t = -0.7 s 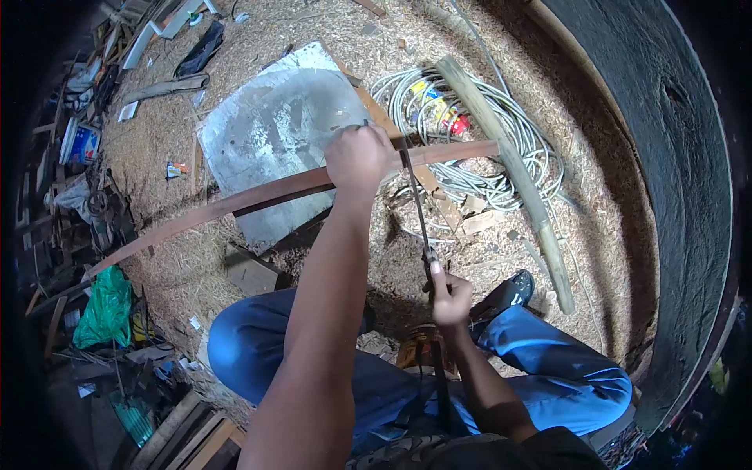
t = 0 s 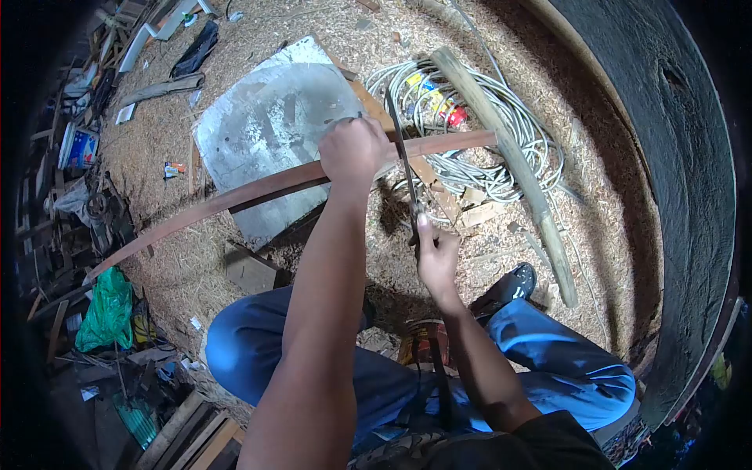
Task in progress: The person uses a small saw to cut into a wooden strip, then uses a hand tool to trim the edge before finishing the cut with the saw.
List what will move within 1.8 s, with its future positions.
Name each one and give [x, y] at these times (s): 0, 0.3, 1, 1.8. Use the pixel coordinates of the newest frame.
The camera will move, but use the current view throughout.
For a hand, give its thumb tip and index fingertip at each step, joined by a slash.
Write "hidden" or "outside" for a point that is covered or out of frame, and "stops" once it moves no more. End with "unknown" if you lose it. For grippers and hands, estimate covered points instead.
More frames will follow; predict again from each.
small hand saw: [409, 175] [414, 197] [413, 192] [408, 175]
right hand: [422, 216]/[416, 242] [454, 232]/[426, 262] [457, 238]/[421, 254] [443, 218]/[424, 238]

